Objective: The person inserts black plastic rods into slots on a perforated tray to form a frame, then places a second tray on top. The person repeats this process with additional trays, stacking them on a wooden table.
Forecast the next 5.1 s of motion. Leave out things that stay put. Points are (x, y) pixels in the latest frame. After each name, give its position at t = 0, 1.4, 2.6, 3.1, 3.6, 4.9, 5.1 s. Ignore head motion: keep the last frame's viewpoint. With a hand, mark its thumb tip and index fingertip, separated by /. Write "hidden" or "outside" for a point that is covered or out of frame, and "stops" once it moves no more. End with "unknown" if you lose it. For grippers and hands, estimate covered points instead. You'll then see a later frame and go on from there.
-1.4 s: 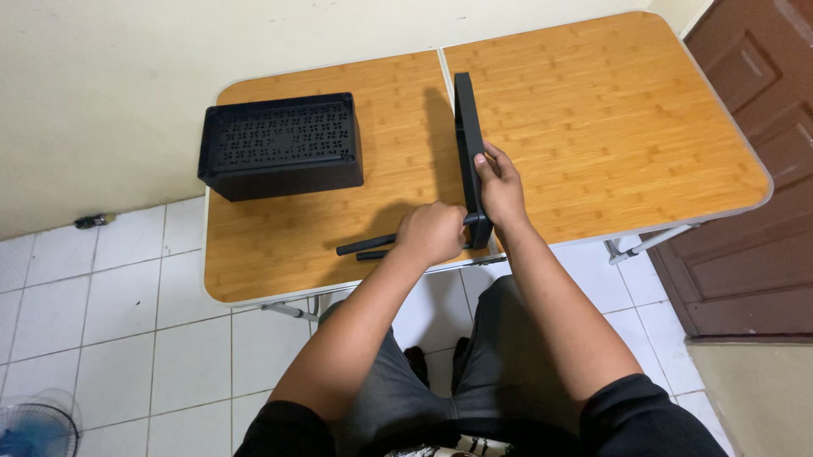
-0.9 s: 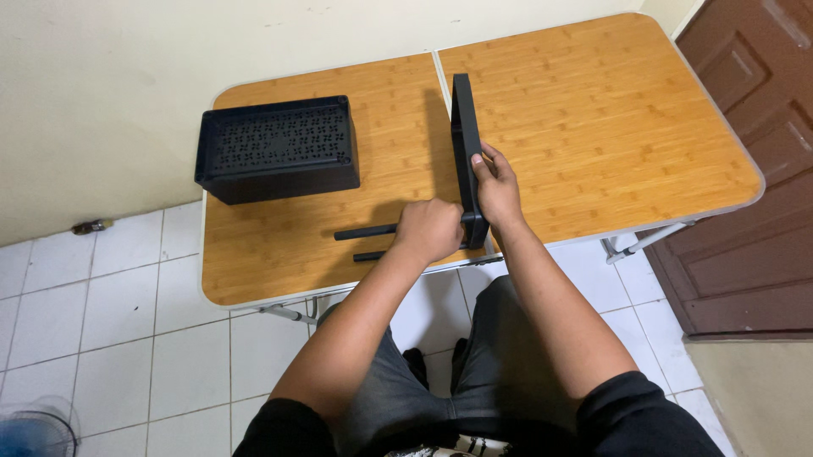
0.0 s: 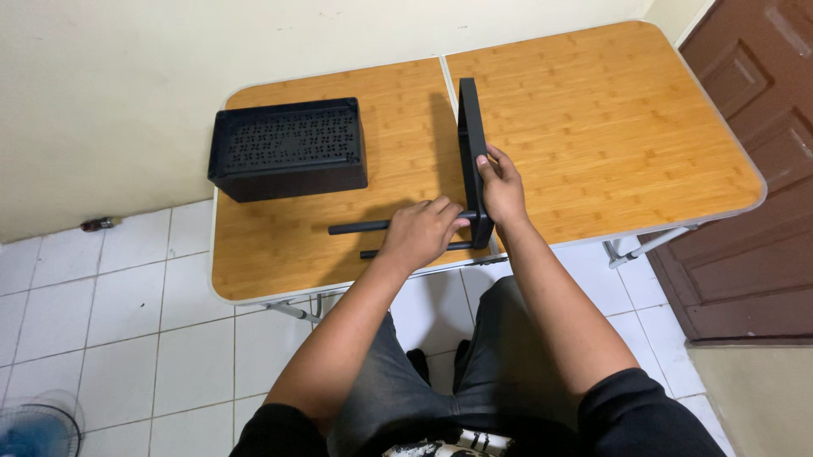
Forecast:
black plastic rod: (399, 223) (403, 221) (301, 221) (268, 207) (264, 169) (277, 174) (277, 174)
left hand: (467, 223)/(457, 215) (420, 231)/(403, 221) (242, 236)/(249, 218) (217, 220)/(217, 206) (219, 182)/(220, 170) (232, 173)/(225, 154) (244, 166)/(237, 147)
right hand: (481, 158)/(482, 145) (484, 167)/(498, 201) (369, 209)/(368, 195) (340, 203)/(333, 191) (328, 163)/(322, 156) (341, 154)/(340, 134) (361, 146)/(362, 123)

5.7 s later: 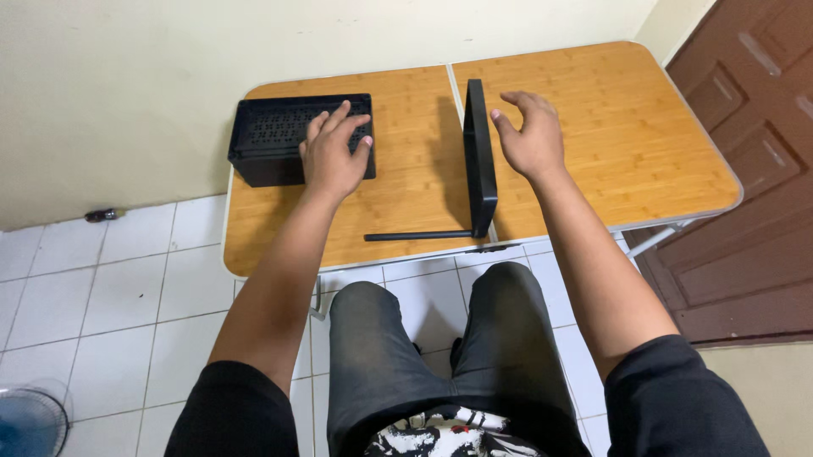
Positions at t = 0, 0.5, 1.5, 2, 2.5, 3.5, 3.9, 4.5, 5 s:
black perforated tray: (479, 157) (479, 157) (472, 145) (461, 143) (457, 170) stops
black plastic rod: (420, 235) (420, 235) (406, 221) (377, 196) (370, 171) stops
left hand: (368, 143)/(365, 121) (440, 204)/(443, 191) (436, 223)/(448, 209) (413, 200)/(428, 189) (399, 184)/(423, 159) (401, 180)/(406, 176) (401, 180)/(408, 178) (406, 177)/(402, 171) (401, 180)/(406, 179)
right hand: (497, 114)/(507, 97) (499, 224)/(497, 180) (473, 198)/(489, 163) (458, 163)/(483, 133) (451, 112)/(464, 68) (445, 86)/(436, 70) (449, 85)/(440, 68) (443, 83)/(430, 77) (447, 83)/(429, 84)

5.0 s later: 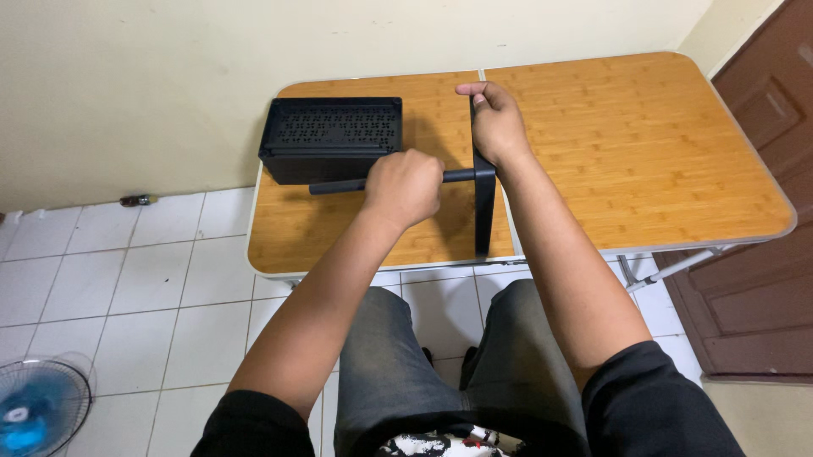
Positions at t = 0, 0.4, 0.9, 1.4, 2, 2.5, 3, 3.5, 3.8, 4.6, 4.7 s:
black plastic rod: (393, 182) (399, 183) (400, 181) (403, 171) (403, 176) (399, 176) (399, 179) (404, 167) (407, 175) stops
left hand: (425, 188)/(430, 188) (430, 195)/(436, 195) (434, 195)/(438, 197) (450, 187)/(457, 168) (445, 183)/(452, 182) (447, 191)/(445, 187) (444, 195)/(443, 192) (451, 188)/(460, 157) (465, 188)/(464, 166) (446, 190)/(456, 188) (445, 190)/(455, 188)
right hand: (479, 91)/(459, 92) (488, 93)/(469, 92) (494, 94)/(473, 94) (501, 94)/(480, 95) (498, 94)/(478, 94) (492, 94)/(473, 95) (491, 93)/(472, 95) (504, 94)/(484, 96) stops

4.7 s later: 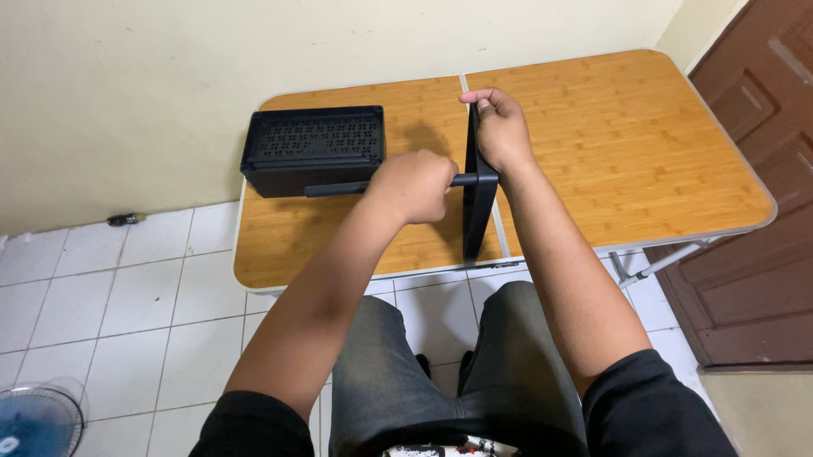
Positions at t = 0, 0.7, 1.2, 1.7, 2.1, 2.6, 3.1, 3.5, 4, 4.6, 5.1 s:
left hand: (429, 197)/(439, 194) (430, 195)/(444, 176) (433, 192)/(440, 183) (431, 197)/(438, 196) (434, 198)/(435, 197) (445, 189)/(455, 167) (439, 184)/(445, 174) (431, 184)/(441, 187) (441, 184)/(449, 161) (441, 188)/(451, 174) (438, 192)/(449, 185)

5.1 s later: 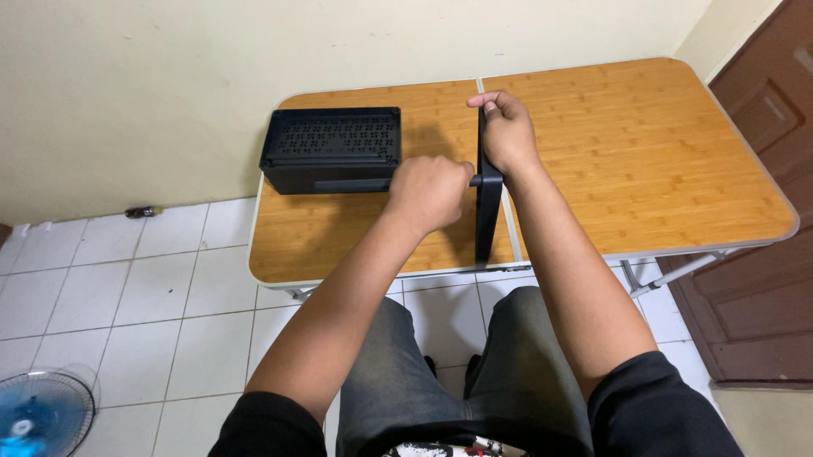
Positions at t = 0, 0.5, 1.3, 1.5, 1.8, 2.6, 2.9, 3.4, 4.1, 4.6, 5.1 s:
left hand: (448, 193)/(460, 187) (448, 197)/(455, 196) (472, 193)/(483, 168) (455, 199)/(473, 171) (456, 183)/(461, 178) (457, 191)/(455, 183) (459, 193)/(474, 157) (453, 193)/(452, 179) (451, 192)/(450, 194) (469, 199)/(473, 171) (455, 184)/(460, 184)

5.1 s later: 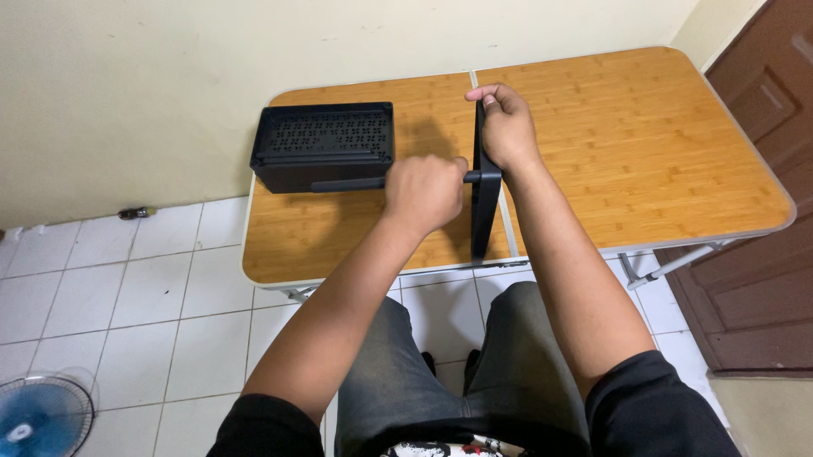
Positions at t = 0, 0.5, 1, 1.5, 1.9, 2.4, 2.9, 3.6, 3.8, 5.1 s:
black perforated tray: (485, 178) (487, 175) (487, 177) (485, 176) (486, 177) (487, 178) (488, 178) (488, 179) (489, 180) (507, 190)
left hand: (449, 182)/(454, 182) (459, 192)/(462, 163) (449, 182)/(454, 178) (454, 187)/(457, 189) (461, 187)/(468, 169) (466, 183)/(462, 177) (458, 192)/(462, 193) (483, 187)/(479, 172) (482, 187)/(479, 173) (453, 185)/(465, 170)
right hand: (488, 96)/(468, 100) (493, 94)/(475, 99) (491, 98)/(471, 102) (491, 95)/(471, 99) (493, 95)/(473, 100) (490, 96)/(472, 101) (490, 94)/(472, 99) (494, 97)/(476, 101) (489, 98)/(482, 100) (544, 138)/(553, 112)

